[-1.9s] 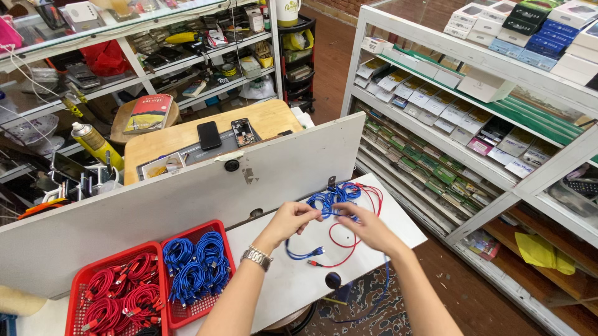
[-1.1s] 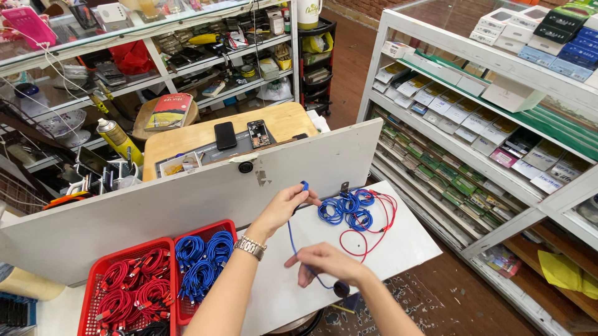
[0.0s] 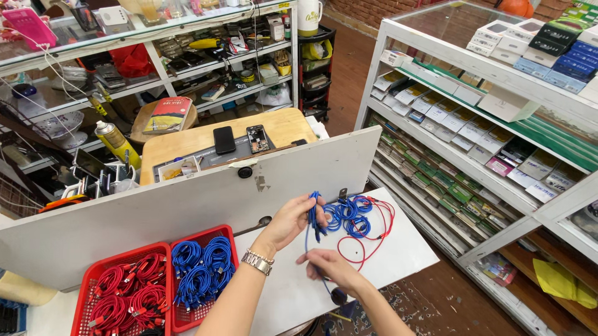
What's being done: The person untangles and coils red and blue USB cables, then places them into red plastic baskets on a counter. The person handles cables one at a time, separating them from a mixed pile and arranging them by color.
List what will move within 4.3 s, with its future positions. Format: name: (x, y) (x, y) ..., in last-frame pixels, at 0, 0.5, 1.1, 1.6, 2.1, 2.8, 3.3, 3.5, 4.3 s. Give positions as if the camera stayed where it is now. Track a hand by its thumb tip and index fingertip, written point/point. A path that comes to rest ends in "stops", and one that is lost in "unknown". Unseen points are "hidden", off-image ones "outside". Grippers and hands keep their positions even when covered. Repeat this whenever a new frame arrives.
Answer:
blue braided USB cable: (314, 213) (316, 207) (309, 198) (318, 229) (301, 215) (321, 230) (220, 262) (208, 271) (196, 280)
left hand: (310, 199)/(320, 206) (307, 193)/(318, 202) (300, 188)/(311, 196) (311, 215)/(312, 229) (305, 208)/(311, 210) (316, 231)/(314, 219) (206, 256)/(198, 250) (191, 274)/(186, 265) (276, 231)/(275, 228)
right hand: (313, 253)/(304, 261) (328, 238)/(318, 242) (328, 235)/(320, 240) (342, 213)/(336, 213) (308, 242)/(305, 230) (323, 224)/(321, 221) (224, 255)/(229, 248) (206, 263)/(211, 255) (296, 225)/(297, 222)

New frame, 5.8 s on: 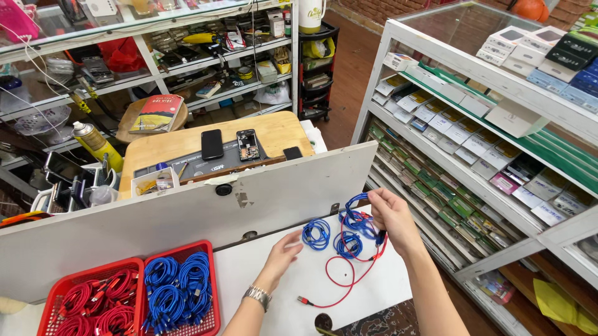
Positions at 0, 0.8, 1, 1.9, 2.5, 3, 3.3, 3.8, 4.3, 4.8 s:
blue braided USB cable: (360, 215) (292, 269) (294, 287) (328, 245) (347, 282) (351, 282) (328, 283) (342, 266) (313, 256) (296, 275)
left hand: (302, 247)/(301, 233) (291, 246)/(297, 245) (285, 254)/(296, 261) (270, 301)/(262, 301) (318, 259)/(311, 257) (287, 265)/(290, 261) (322, 281)/(321, 253) (278, 245)/(276, 238) (313, 243)/(325, 245) (319, 296)/(319, 292)
right hand: (374, 193)/(370, 199) (309, 262)/(310, 256) (306, 261)/(304, 257) (342, 222)/(338, 212) (346, 258)/(346, 263) (352, 265)/(354, 272) (330, 272)/(324, 260) (362, 270)/(359, 268) (333, 263)/(330, 244) (330, 247)/(328, 242)

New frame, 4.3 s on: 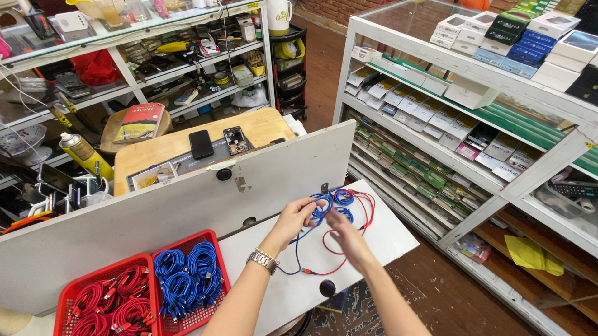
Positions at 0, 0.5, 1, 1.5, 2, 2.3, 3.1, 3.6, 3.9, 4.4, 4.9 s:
blue braided USB cable: (316, 217) (303, 233) (295, 211) (300, 232) (299, 226) (330, 212) (338, 195) (277, 195) (308, 222) (296, 225) (290, 211)
left hand: (315, 204)/(325, 205) (326, 246)/(325, 246) (283, 199)/(286, 199) (313, 215)/(315, 214) (299, 211)/(302, 213) (301, 216)/(303, 226) (298, 221)/(301, 238) (289, 184)/(295, 189) (302, 215)/(310, 234) (301, 218)/(300, 235) (304, 210)/(298, 220)
right hand: (334, 221)/(329, 207) (330, 207)/(327, 205) (359, 215)/(360, 229) (336, 227)/(331, 231) (349, 245)/(348, 228) (379, 211)/(376, 214) (386, 176)/(379, 181) (288, 259)/(284, 271) (359, 183)/(351, 186) (324, 214)/(319, 222) (314, 241)/(310, 248)

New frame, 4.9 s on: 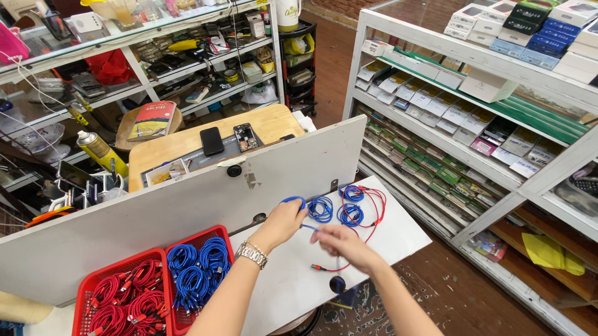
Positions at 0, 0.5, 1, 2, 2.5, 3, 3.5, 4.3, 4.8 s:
blue braided USB cable: (295, 207) (300, 194) (308, 196) (290, 189) (300, 218) (309, 207) (305, 210) (287, 223) (218, 246)
left hand: (309, 206)/(303, 216) (311, 194)/(312, 198) (298, 183)/(307, 194) (297, 183)/(301, 193) (308, 203)/(309, 215) (303, 210)/(305, 200) (300, 210)/(299, 201) (288, 214)/(282, 208) (207, 249)/(204, 244)
right hand: (320, 237)/(316, 244) (305, 240)/(296, 247) (322, 207)/(316, 213) (288, 236)/(282, 235) (308, 216)/(305, 219) (314, 208)/(315, 205) (310, 212)/(312, 202) (297, 216)/(288, 211) (229, 234)/(228, 230)

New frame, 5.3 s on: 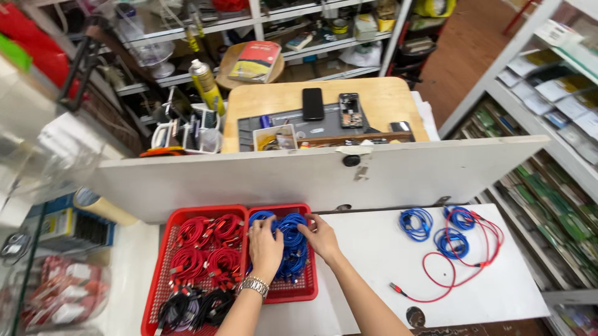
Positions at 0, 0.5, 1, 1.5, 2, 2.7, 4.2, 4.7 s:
blue braided USB cable: (416, 223) (410, 222) (423, 217) (441, 229) (481, 267) (444, 252) (393, 206) (406, 209)
left hand: (279, 231)/(276, 219) (369, 229)/(369, 224) (400, 215)/(397, 198) (386, 223)/(391, 222) (434, 258)/(438, 237) (433, 260)/(429, 244) (360, 186)/(366, 185) (387, 190)/(389, 193)
right hand: (300, 226)/(305, 218) (406, 227)/(413, 221) (414, 215)/(411, 212) (521, 206)/(508, 194) (485, 237)/(465, 227) (448, 250)/(440, 250) (497, 309)/(484, 311) (491, 306)/(498, 311)

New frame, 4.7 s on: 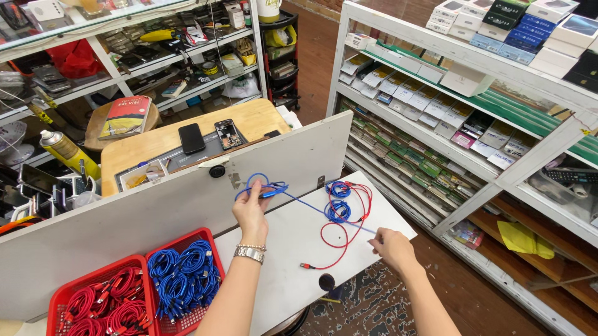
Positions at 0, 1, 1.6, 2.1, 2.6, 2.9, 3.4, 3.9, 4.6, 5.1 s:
blue braided USB cable: (269, 190) (279, 212) (284, 226) (291, 201) (253, 189) (258, 197) (283, 207) (266, 204) (277, 198) (285, 204)
left hand: (257, 183)/(261, 185) (277, 196)/(290, 188) (291, 203)/(293, 213) (274, 194)/(281, 203) (205, 183)/(221, 187) (206, 189)/(220, 195) (272, 193)/(281, 210) (272, 184)/(281, 190) (279, 185)/(289, 192) (273, 189)/(282, 204)
right hand: (371, 242)/(378, 244) (285, 211)/(282, 211) (299, 200)/(292, 212) (306, 203)/(302, 207) (331, 217)/(331, 228) (346, 224)/(350, 237) (311, 217)/(308, 213) (273, 261)/(266, 270) (282, 245)/(270, 251) (327, 191)/(320, 196)

